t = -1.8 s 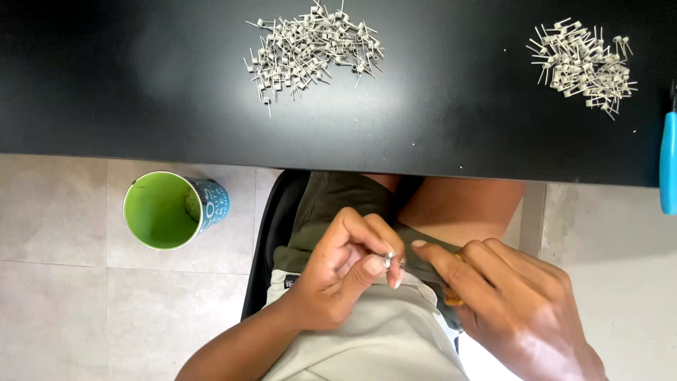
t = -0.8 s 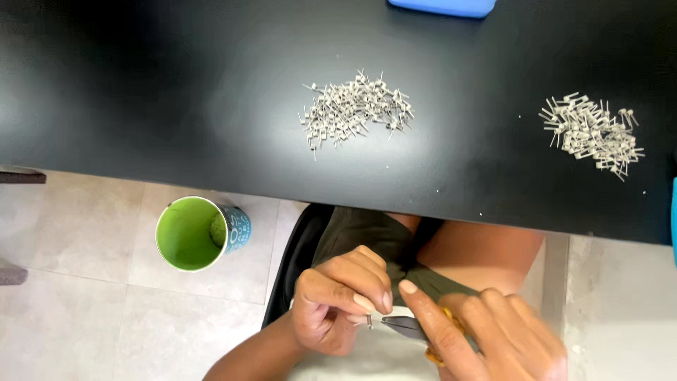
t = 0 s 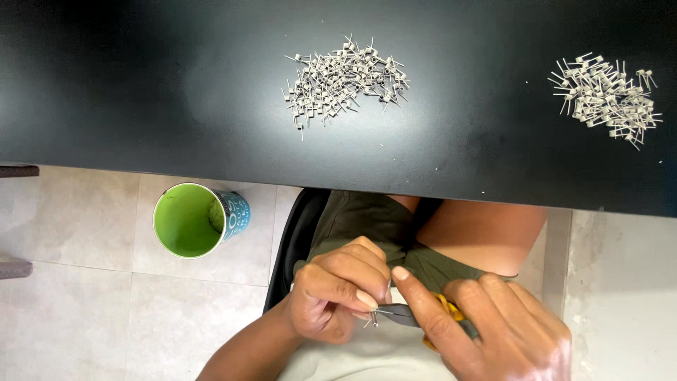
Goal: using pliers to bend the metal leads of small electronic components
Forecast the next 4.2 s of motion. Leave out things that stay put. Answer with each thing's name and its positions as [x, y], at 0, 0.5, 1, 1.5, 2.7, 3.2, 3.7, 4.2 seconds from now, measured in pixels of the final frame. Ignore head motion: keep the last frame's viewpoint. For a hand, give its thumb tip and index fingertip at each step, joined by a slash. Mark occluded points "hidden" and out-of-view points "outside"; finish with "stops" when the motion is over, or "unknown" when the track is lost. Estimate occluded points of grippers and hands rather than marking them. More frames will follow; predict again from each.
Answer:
yellow and black pliers: [432, 316] [441, 318] [452, 330] [434, 325] [432, 326] [422, 330] [434, 325] [393, 294]
yellow-handled coil rod tool: [370, 313] [374, 316] [379, 321] [379, 319] [361, 327] [356, 372] [361, 289] [382, 266]
small wire coil with two leads: [373, 316] [377, 320] [378, 317] [378, 313] [362, 323] [357, 366] [380, 289] [398, 260]
left hand: [364, 309]/[373, 308] [367, 314]/[377, 311] [377, 321]/[375, 309] [373, 313]/[372, 305] [354, 315]/[360, 316] [349, 357]/[357, 357] [378, 286]/[374, 292] [404, 252]/[388, 268]
right hand: [453, 281]/[399, 264] [439, 279]/[401, 269] [464, 308]/[423, 279] [435, 317]/[408, 281] [444, 318]/[398, 291] [420, 343]/[398, 319] [461, 328]/[434, 300] [402, 306]/[397, 286]

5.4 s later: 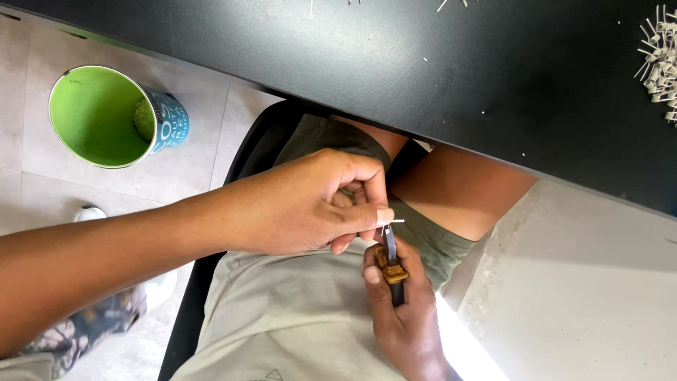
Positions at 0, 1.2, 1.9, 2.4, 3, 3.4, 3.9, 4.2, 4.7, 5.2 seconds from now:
yellow and black pliers: [392, 269] [450, 287] stops
blue-handled wire cutters: outside outside [533, 239] [497, 235] [483, 236] [478, 237] outside outside outside outside
yellow-handled coil rod tool: [370, 224] [452, 212] [487, 240] [474, 237] [481, 239] [487, 238] [492, 217] [453, 249] [435, 266] [426, 261]
small wire coil with two leads: [386, 223] [418, 203] [428, 189] [422, 182] [425, 184] [430, 184] [572, 81] [615, 59] hidden hidden
left hand: [394, 216]/[369, 227] [452, 204]/[437, 209] [490, 202]/[477, 204] [480, 196]/[464, 202] [486, 200]/[468, 204] [494, 199]/[477, 205] [528, 209]/[524, 106] [473, 243]/[478, 259] [477, 268]/[473, 286] [470, 263]/[468, 282]
right hand: [373, 269]/[372, 241] outside [552, 267]/[457, 204] [523, 258]/[440, 204] [521, 261]/[444, 214] [520, 262]/[446, 217] outside outside [668, 52]/outside [483, 3]/[507, 3]

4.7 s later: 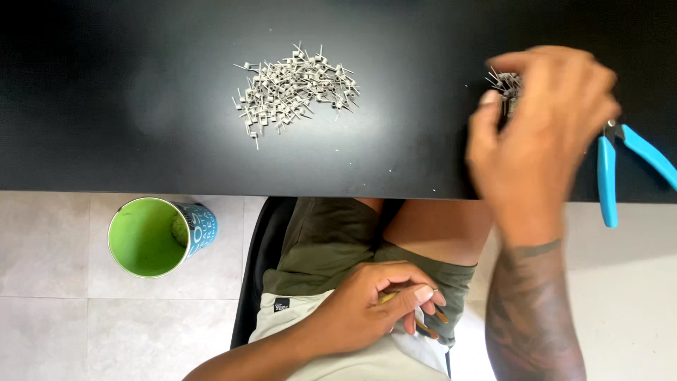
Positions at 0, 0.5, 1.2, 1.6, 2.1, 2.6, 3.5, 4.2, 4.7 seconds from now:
yellow and black pliers: [427, 321] [427, 321] [427, 321] [427, 321] [399, 300] [420, 293] [394, 293] [395, 303] [399, 305]
yellow-handled coil rod tool: [400, 296] [394, 294] [364, 261] [374, 276] [349, 259] [339, 260] [341, 257] [343, 246] [340, 247]
small wire coil with two leads: hidden [346, 114] [407, 228] [428, 253] [380, 241] [369, 246] [365, 246] [353, 240] [356, 242]
left hand: [430, 290]/[438, 307] [426, 287]/[435, 305] [391, 272]/[402, 223] [404, 289]/[420, 243] [374, 266]/[380, 243] [363, 264]/[372, 246] [358, 259]/[360, 243] [342, 252]/[355, 241] [324, 250]/[356, 239]
right hand: [488, 106]/[498, 69] [354, 116]/[366, 113] [410, 233]/[410, 227] [432, 256]/[432, 251] [395, 312]/[397, 288] [405, 301]/[399, 274] [376, 295]/[369, 278] [375, 302]/[369, 289] [380, 305]/[373, 293]

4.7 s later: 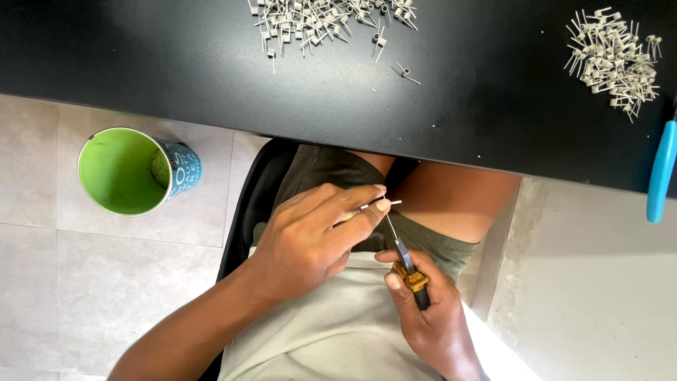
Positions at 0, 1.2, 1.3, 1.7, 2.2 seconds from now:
yellow-handled coil rod tool: [365, 210] [358, 224] [367, 223] [368, 230] [367, 234]
small wire coil with two leads: [385, 205] [384, 215] [385, 214] [380, 226] [385, 222]
left hand: [346, 211]/[385, 203] [376, 229]/[380, 205] [368, 226]/[381, 219] [375, 227]/[372, 231] [376, 223]/[370, 233]
right hand: [392, 275]/[382, 261] [388, 265]/[381, 250] [389, 267]/[382, 252] [388, 261]/[381, 243] [389, 263]/[382, 244]

